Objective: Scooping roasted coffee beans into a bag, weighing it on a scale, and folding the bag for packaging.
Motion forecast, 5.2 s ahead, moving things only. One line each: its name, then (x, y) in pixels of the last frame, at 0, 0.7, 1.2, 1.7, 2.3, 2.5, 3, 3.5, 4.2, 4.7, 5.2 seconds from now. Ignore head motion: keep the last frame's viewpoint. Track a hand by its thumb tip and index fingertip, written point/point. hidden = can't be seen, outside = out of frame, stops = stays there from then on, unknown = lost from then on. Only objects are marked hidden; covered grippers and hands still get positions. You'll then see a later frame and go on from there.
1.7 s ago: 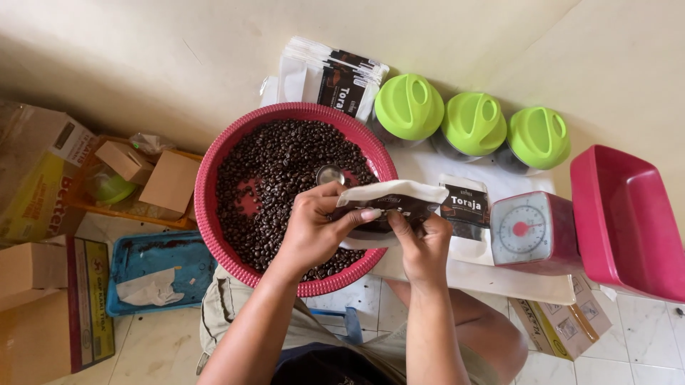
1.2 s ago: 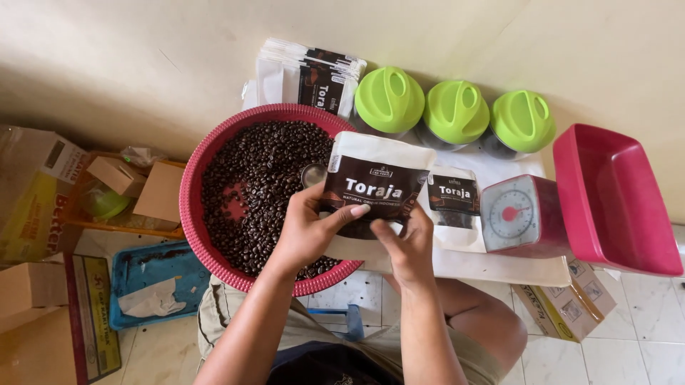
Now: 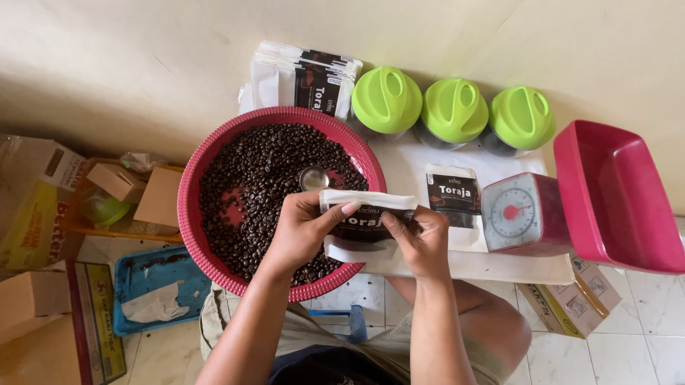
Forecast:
filled Toraja coffee pouch: (366, 225) (311, 212) (323, 212) (348, 212) (344, 217) (347, 228) (346, 221) (358, 232) (350, 228) (362, 225) (353, 233)
left hand: (357, 205)/(358, 202) (312, 184)/(310, 178) (332, 189)/(328, 179) (338, 192)/(331, 192) (345, 203)/(334, 209) (354, 209)/(343, 217) (331, 207)/(330, 216) (347, 214)/(350, 216) (341, 218)/(324, 225) (344, 217)/(330, 224) (361, 229)/(348, 231)
right hand: (383, 214)/(387, 227) (311, 184)/(314, 183) (332, 185)/(329, 189) (377, 189)/(378, 193) (377, 198)/(372, 204) (357, 205)/(352, 210) (377, 204)/(381, 206) (356, 218)/(366, 213) (384, 203)/(383, 214) (397, 208)/(397, 217) (352, 218)/(359, 225)

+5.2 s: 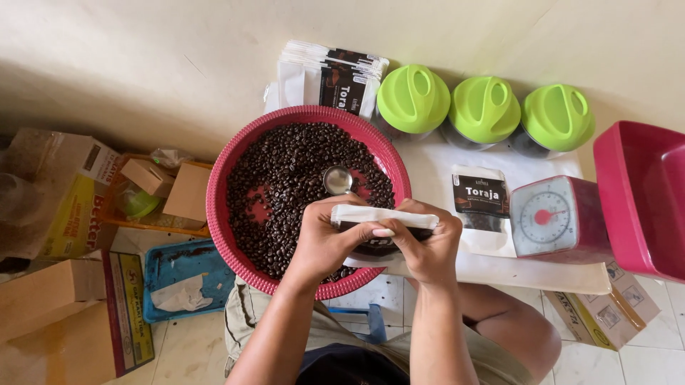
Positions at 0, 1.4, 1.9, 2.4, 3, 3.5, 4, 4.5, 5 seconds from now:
filled Toraja coffee pouch: (380, 233) (381, 227) (385, 232) (366, 229) (378, 235) (379, 231) (372, 227) (381, 236) (364, 223)
left hand: (387, 229)/(374, 231) (367, 219)/(354, 220) (376, 226)/(369, 229) (362, 216)/(350, 216) (365, 208)/(354, 219) (383, 224)/(369, 222) (357, 209)/(347, 217) (382, 227)/(374, 225) (368, 209)/(359, 207)
right hand: (379, 218)/(386, 226) (416, 215)/(419, 219) (381, 222)/(386, 229) (399, 218)/(411, 224) (395, 217)/(395, 228) (383, 218)/(389, 226) (413, 214)/(415, 227) (375, 224)/(380, 231) (396, 211)/(402, 209)

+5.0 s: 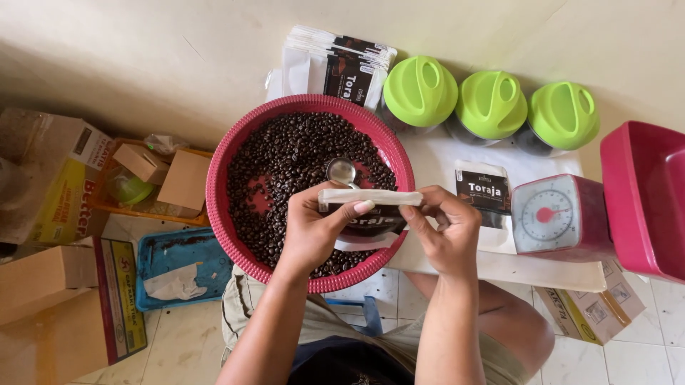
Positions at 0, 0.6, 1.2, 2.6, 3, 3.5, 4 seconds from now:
filled Toraja coffee pouch: (370, 217) (380, 199) (382, 181) (387, 180) (390, 182) (385, 197) (390, 206)
right hand: (403, 206)/(409, 204) (381, 208)/(388, 205) (373, 208)/(378, 203) (374, 209)/(379, 196) (382, 203)/(386, 200) (386, 190)/(384, 197) (381, 198)/(382, 195)

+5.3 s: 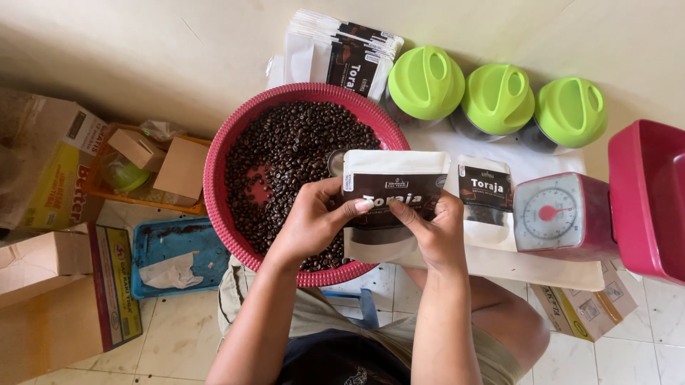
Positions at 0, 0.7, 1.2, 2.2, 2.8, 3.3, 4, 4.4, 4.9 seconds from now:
filled Toraja coffee pouch: (390, 204) (381, 203) (378, 205) (385, 229) (386, 230) (393, 225) (385, 227) (378, 229) (392, 185)
left hand: (380, 199)/(364, 210) (384, 199)/(370, 207) (384, 204)/(376, 213) (390, 203)/(388, 206) (372, 198)/(356, 232) (372, 194)/(373, 223) (372, 196)/(366, 214) (363, 191)/(367, 204) (389, 213)/(379, 190)
right hand: (388, 195)/(394, 189) (388, 203)/(393, 207) (379, 204)/(384, 203) (396, 199)/(396, 217) (436, 204)/(437, 230) (412, 198)/(409, 211) (431, 196)/(428, 213) (424, 196)/(418, 209) (393, 204)/(400, 196)

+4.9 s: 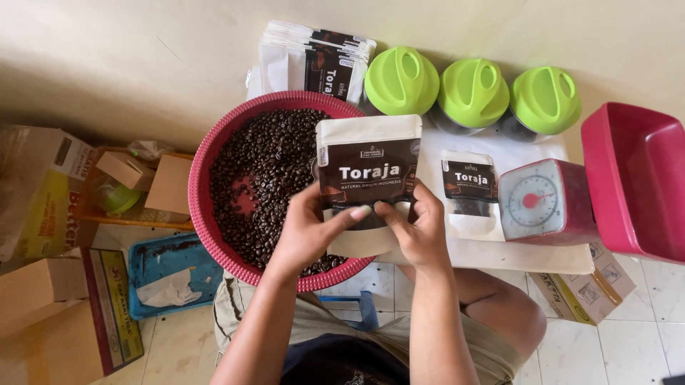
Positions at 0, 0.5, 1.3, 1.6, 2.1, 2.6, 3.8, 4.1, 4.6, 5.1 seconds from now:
filled Toraja coffee pouch: (369, 184) (373, 175) (455, 183) (420, 191) (417, 188) (420, 186) (419, 192) stops
left hand: (367, 212)/(356, 190) (377, 211)/(364, 203) (326, 180)/(325, 157) (308, 176)/(309, 157) (313, 178)/(315, 162) stops
right hand: (370, 203)/(377, 195) (364, 210)/(370, 200) (474, 214)/(491, 206) (459, 219)/(472, 208) (435, 234)/(432, 214) (414, 231)/(411, 209) (425, 235)/(413, 215) (425, 235)/(413, 215) (425, 235)/(417, 213) (427, 217)/(442, 201)

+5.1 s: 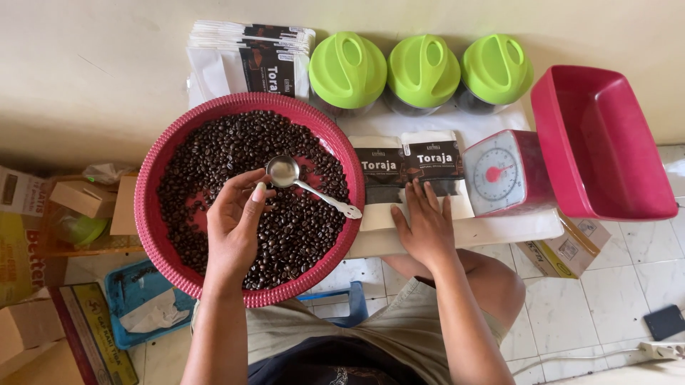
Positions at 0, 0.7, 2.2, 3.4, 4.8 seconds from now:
metal spoon: (305, 187) (305, 187) (319, 171) (282, 154) (247, 127)
left hand: (261, 188)/(263, 172) (247, 196)/(248, 180) (297, 232)/(277, 192) (208, 200)/(179, 169) (193, 195)/(171, 167)
right hand: (392, 206)/(407, 187) (392, 207)/(407, 188) (348, 191)/(338, 181) (294, 171)/(286, 169) (267, 146)/(256, 142)

